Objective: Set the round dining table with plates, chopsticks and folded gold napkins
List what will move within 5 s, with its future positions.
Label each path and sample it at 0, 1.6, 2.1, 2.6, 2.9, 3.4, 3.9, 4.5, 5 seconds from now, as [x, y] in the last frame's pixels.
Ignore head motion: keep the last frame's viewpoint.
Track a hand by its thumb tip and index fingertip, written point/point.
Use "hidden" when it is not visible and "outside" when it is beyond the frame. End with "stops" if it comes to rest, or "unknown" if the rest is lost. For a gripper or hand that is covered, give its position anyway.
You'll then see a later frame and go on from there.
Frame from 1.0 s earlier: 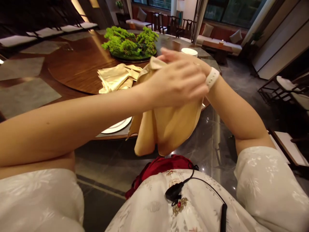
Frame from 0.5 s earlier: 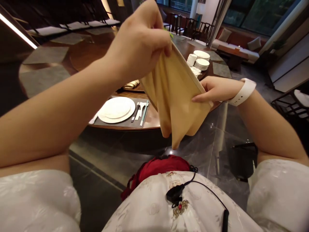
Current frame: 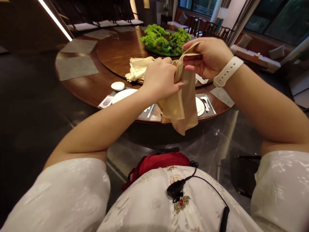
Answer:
gold satin napkin: [180, 100] hidden [172, 100] [153, 35] [135, 70] [137, 77] [136, 72] [136, 73] [138, 75]

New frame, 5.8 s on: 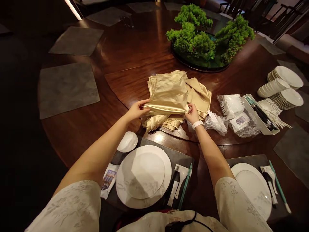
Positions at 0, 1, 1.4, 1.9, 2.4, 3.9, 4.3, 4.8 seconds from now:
gold satin napkin: [168, 97] [169, 103] [168, 106] [170, 111] [175, 116] [201, 133] [206, 125] [202, 124]
left hand: [150, 110]/[150, 101] [151, 117]/[148, 114] [154, 116]/[150, 111] [156, 124]/[148, 118] [162, 131]/[148, 127] [180, 142]/[183, 136] [187, 116]/[187, 114] [182, 130]/[184, 128]
right hand: [185, 114]/[187, 106] [186, 118]/[188, 119] [181, 119]/[187, 117] [186, 123]/[191, 120] [193, 127]/[194, 122] [223, 137]/[219, 134] [230, 124]/[230, 123] [216, 139]/[215, 137]

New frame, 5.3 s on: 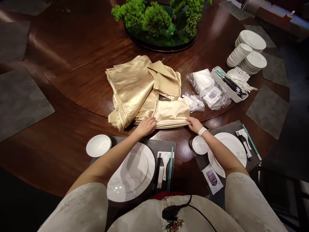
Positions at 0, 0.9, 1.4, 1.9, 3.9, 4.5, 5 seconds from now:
left hand: [154, 129]/[157, 126] [159, 118]/[161, 117] [163, 124]/[160, 123] [156, 115]/[157, 111] unknown
right hand: [189, 125]/[186, 122] [186, 115]/[184, 116] [184, 117]/[183, 117] [189, 114]/[185, 109] [176, 109]/[178, 111] [176, 109]/[177, 105] [175, 113]/[174, 111]

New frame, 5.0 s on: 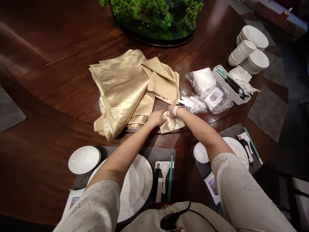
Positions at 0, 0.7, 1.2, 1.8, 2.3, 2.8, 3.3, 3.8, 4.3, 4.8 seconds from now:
gold satin napkin: [171, 122] [173, 120] [173, 117] [174, 116] [175, 117] [175, 123] [212, 184] [240, 166] [239, 164] [239, 168]
left hand: [167, 120]/[164, 116] [171, 132]/[174, 131] [170, 122]/[169, 122] [169, 114]/[168, 116] [169, 114]/[167, 115] [167, 138]/[165, 134] [203, 161]/[202, 161] [230, 160]/[228, 159] [227, 158]/[230, 159] [227, 167]/[224, 166]
right hand: [174, 117]/[173, 114] [179, 129]/[177, 122] [181, 126]/[176, 119] [180, 121]/[176, 118] [182, 128]/[177, 125] [180, 129]/[180, 126] [225, 190]/[225, 182] [243, 167]/[247, 166] unknown

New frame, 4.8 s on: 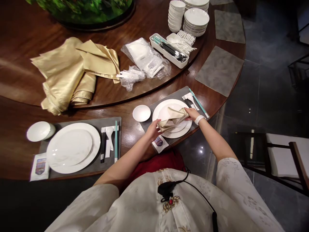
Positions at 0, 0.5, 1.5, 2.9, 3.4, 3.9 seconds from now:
gold satin napkin: [100, 60] [100, 60] [100, 60] [60, 10] [117, 91] [129, 72]
left hand: [160, 119]/[161, 121] [157, 123]/[157, 121] [156, 101]/[160, 102] unknown
right hand: [183, 108]/[183, 111] [184, 107]/[185, 111] [199, 107]/[200, 107] unknown

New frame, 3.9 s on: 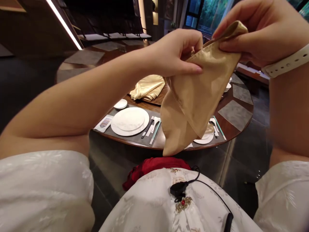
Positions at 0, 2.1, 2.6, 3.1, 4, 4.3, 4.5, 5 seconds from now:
gold satin napkin: [196, 93] hidden [156, 84] [150, 39] [151, 88] [152, 88] [151, 90] [153, 92]

